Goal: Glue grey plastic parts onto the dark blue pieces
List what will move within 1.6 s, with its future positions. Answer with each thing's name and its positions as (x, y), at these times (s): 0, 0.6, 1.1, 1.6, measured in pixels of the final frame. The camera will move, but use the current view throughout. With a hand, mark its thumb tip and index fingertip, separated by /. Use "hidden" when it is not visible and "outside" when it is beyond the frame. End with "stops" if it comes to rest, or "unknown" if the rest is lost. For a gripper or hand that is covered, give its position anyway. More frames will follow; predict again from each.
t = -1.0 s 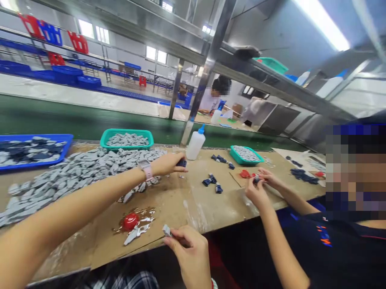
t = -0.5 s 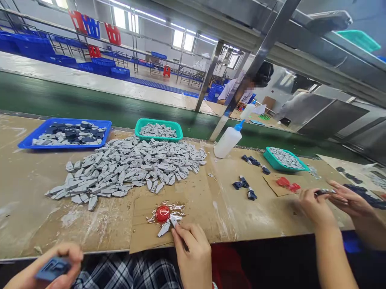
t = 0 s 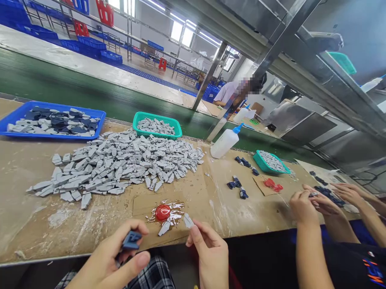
dark blue plastic piece: (131, 240) (148, 244) hidden hidden
small grey plastic part: (188, 221) (159, 240) (181, 240) (199, 240)
left hand: (156, 243)/(151, 231) (161, 238)/(165, 236) unknown
right hand: (191, 227)/(187, 223) (159, 254)/(155, 255) unknown

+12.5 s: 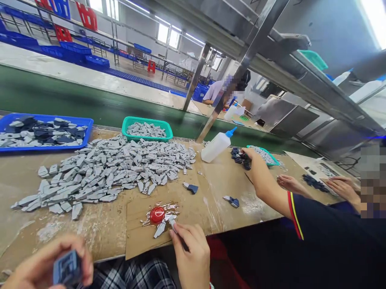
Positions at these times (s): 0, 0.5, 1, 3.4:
small grey plastic part: (172, 222) (169, 224) (181, 221) hidden
right hand: (174, 232)/(169, 227) (171, 235)/(164, 232) (184, 227)/(185, 222) (186, 165)/(183, 161)

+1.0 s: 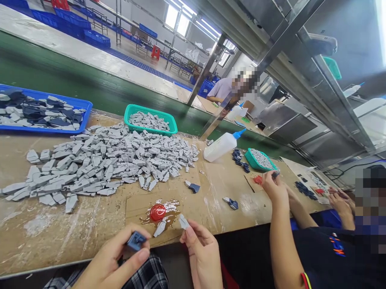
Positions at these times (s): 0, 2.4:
right hand: (187, 228)/(186, 222) (192, 163)/(189, 159)

